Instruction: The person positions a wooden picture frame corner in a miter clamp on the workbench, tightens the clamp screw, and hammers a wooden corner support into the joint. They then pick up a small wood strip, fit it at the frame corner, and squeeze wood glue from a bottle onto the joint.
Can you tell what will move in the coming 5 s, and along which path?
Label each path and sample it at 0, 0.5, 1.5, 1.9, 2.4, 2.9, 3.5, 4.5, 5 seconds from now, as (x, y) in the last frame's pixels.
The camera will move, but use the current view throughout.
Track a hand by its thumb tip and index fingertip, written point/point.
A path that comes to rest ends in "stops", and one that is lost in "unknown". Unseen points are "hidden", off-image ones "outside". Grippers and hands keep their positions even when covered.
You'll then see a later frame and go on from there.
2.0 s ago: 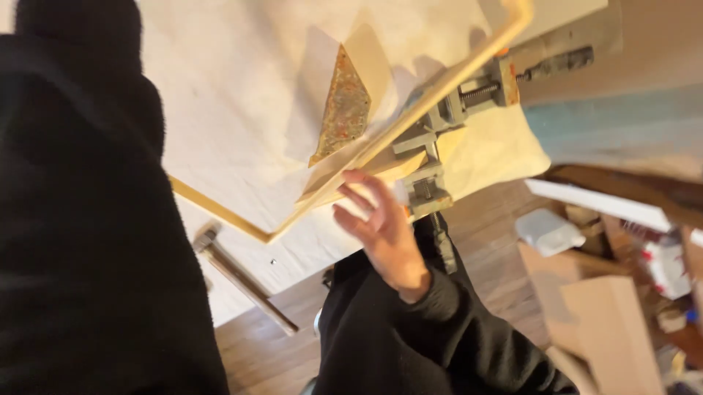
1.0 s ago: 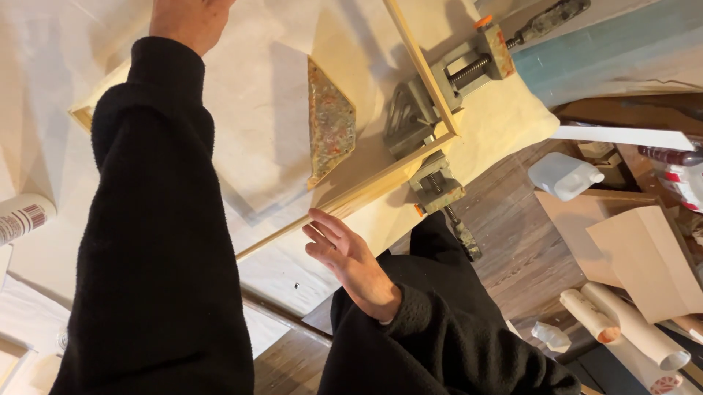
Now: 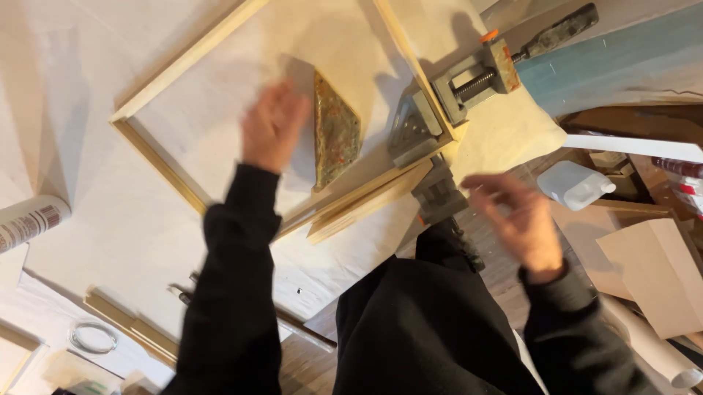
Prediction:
paint-speckled triangular plate: (335, 132) (399, 110) (400, 98) (403, 105) (399, 106) (403, 103) (417, 113) (407, 141) (405, 115)
short mitered wooden block: (368, 204) (368, 204) (368, 204) (368, 204) (368, 204) (368, 204) (386, 189) (383, 194) (390, 190)
left hand: (311, 102)/(292, 88) (391, 119)/(379, 91) (386, 102)/(375, 88) (388, 108)/(378, 97) (384, 107)/(375, 94) (394, 111)/(380, 92) (361, 230)/(344, 184) (344, 221)/(352, 191) (347, 223)/(351, 204)
right hand: (468, 199)/(465, 182) (503, 157)/(501, 142) (515, 160)/(508, 148) (514, 161)/(508, 149) (505, 146)/(497, 133) (491, 153)/(479, 140) (451, 158)/(446, 128) (437, 153)/(389, 143) (558, 97)/(564, 73)

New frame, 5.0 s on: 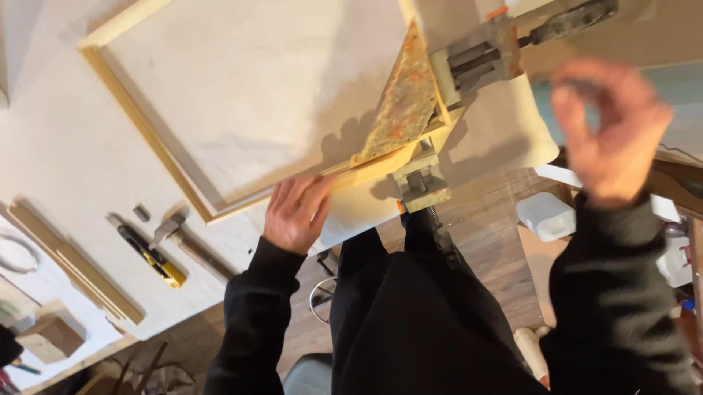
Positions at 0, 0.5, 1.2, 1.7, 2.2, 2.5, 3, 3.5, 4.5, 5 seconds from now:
short mitered wooden block: (373, 168) (398, 151) (395, 152) (398, 153) (400, 152) (398, 155) (395, 154) (396, 154) (344, 184) (344, 184)
left hand: (324, 196)/(331, 176) (361, 176)/(371, 173) (418, 157)/(434, 142) (417, 159)/(436, 143) (421, 157)/(438, 142) (421, 154)/(437, 141) (419, 155)/(432, 141) (421, 153)/(432, 146) (432, 148)/(436, 126) (429, 157)/(439, 121)
right hand: (558, 93)/(569, 68) (432, 244)/(441, 213) (434, 258)/(454, 240) (445, 260)/(453, 240) (430, 260)/(454, 234) (445, 257)/(452, 234) (464, 237)/(435, 244) (456, 231)/(427, 251) outside unknown

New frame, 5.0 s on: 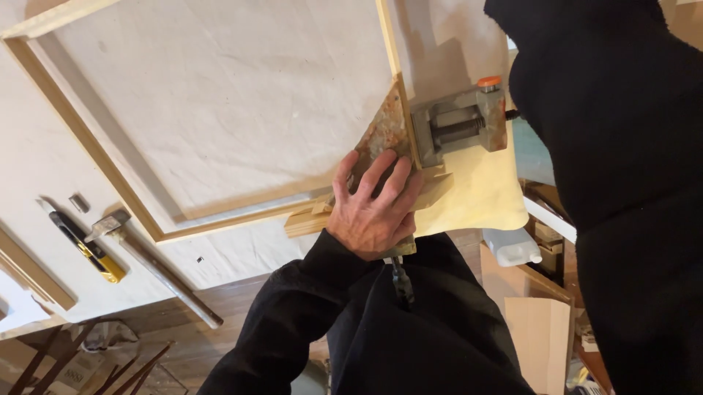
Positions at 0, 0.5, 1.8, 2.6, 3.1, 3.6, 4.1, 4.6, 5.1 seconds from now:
black clamp screw handle: (403, 286) (403, 286) (403, 286) (403, 286) (403, 286) (426, 280) (418, 268) stops
black clamp screw handle: (555, 95) (555, 95) (572, 78) (572, 77) (573, 65) (573, 65) (573, 65) (574, 66) (578, 59)
left hand: (405, 203)/(421, 171) (412, 197)/(423, 165) (418, 197)/(430, 162) (416, 194)/(429, 159) (427, 204)/(422, 167) (428, 203)/(421, 163) (423, 199)/(427, 159) (424, 190)/(430, 147) (421, 192)/(425, 153)

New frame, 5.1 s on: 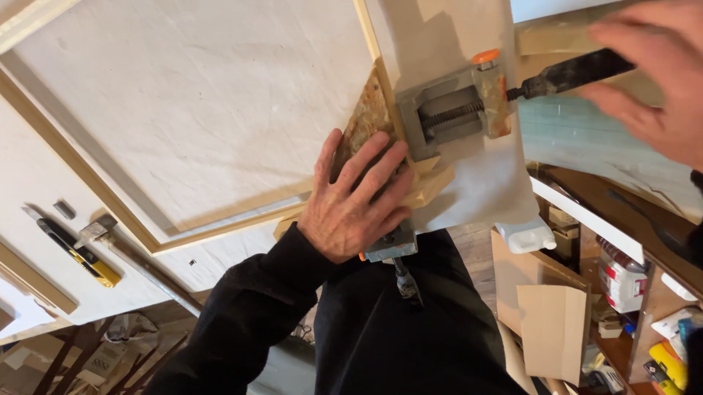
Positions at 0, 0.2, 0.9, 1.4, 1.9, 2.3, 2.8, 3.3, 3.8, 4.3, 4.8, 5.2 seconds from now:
black clamp screw handle: (580, 71) (583, 64) (583, 64) (583, 64) (583, 64) (583, 64) (583, 64) (568, 81) (562, 89) (548, 117) stops
left hand: (408, 208)/(412, 170) (407, 197)/(407, 177) (396, 189)/(391, 189) (398, 188)/(390, 192) (391, 192)/(391, 186) (392, 193)/(391, 189) (388, 197)/(388, 195) (387, 203)/(391, 196) (386, 197)/(387, 189) (388, 200)/(384, 192) (398, 211)/(386, 199) (396, 214)/(385, 202)
right hand: (596, 86)/(602, 28) (619, 133)/(606, 112) (424, 155)/(436, 153) (415, 159)/(437, 155) (452, 155)/(465, 152) (426, 163)/(456, 152) (521, 131)/(500, 109) (567, 105)/(570, 57) (566, 94)/(556, 59) (570, 116)/(577, 70) (412, 288)/(400, 279) (417, 278)/(389, 290)

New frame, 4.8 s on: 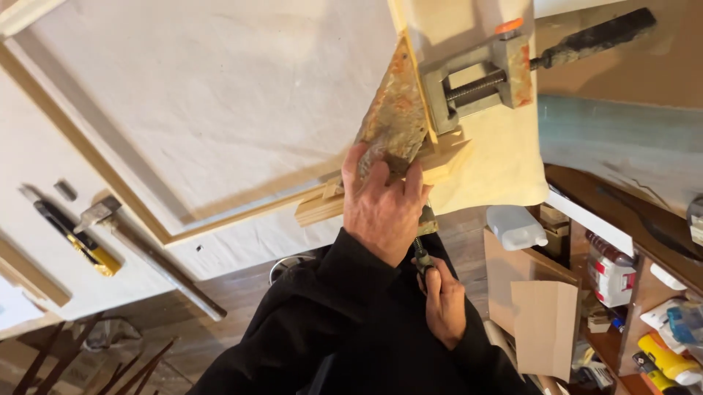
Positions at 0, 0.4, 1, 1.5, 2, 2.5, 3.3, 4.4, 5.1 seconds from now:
black clamp screw handle: (424, 269) (422, 274) (417, 262) (409, 272) (419, 265) (422, 263) (430, 257) (439, 252) (457, 257)
black clamp screw handle: (601, 37) (601, 37) (601, 37) (601, 37) (591, 50) (596, 59) (625, 38) hidden hidden
left hand: (423, 180)/(412, 167) (421, 183)/(411, 169) (424, 176)/(415, 163) (430, 268)/(414, 260) (445, 260)/(436, 279) (446, 260)/(437, 279) (425, 271)/(405, 244) (433, 169)/(448, 158) (432, 175)/(449, 159)
right hand: (432, 269)/(417, 262) (436, 260)/(407, 274) (397, 256)/(410, 288) (597, 93)/(628, 22) (587, 51)/(613, 33) (587, 72)/(626, 63) (672, 86)/(662, 64) (419, 250)/(424, 269) (426, 255)/(450, 233)

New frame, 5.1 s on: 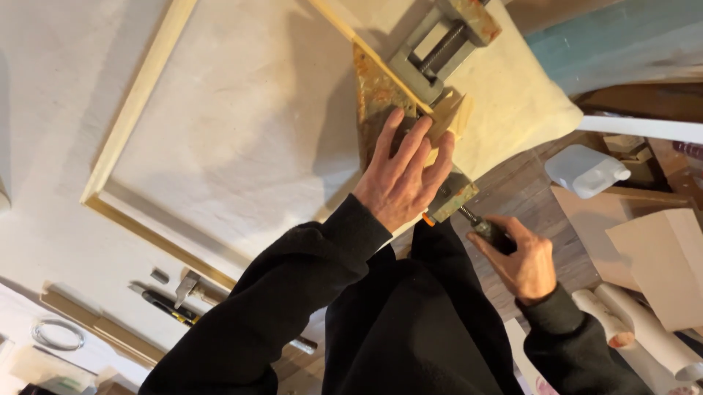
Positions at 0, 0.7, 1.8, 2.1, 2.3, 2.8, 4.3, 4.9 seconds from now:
short mitered wooden block: (448, 129) (424, 154) (381, 195) (375, 201) (374, 203) (372, 204) (366, 198) (363, 195)
black clamp screw handle: (494, 235) hidden hidden hidden hidden hidden (472, 247) (470, 245)
left hand: (431, 161)/(445, 140) (411, 177)/(415, 148) (332, 216)/(329, 201) (330, 219)/(332, 205) (331, 218)/(338, 204) (328, 220)/(327, 207) (323, 214)/(327, 203) (321, 212)/(326, 203)
right hand: (466, 242)/(485, 213) (408, 195)/(456, 126) (403, 200)/(431, 146) (402, 202)/(418, 158) (401, 203)/(417, 159) (400, 204)/(418, 155) (461, 254)/(469, 230) (465, 251)/(464, 230)

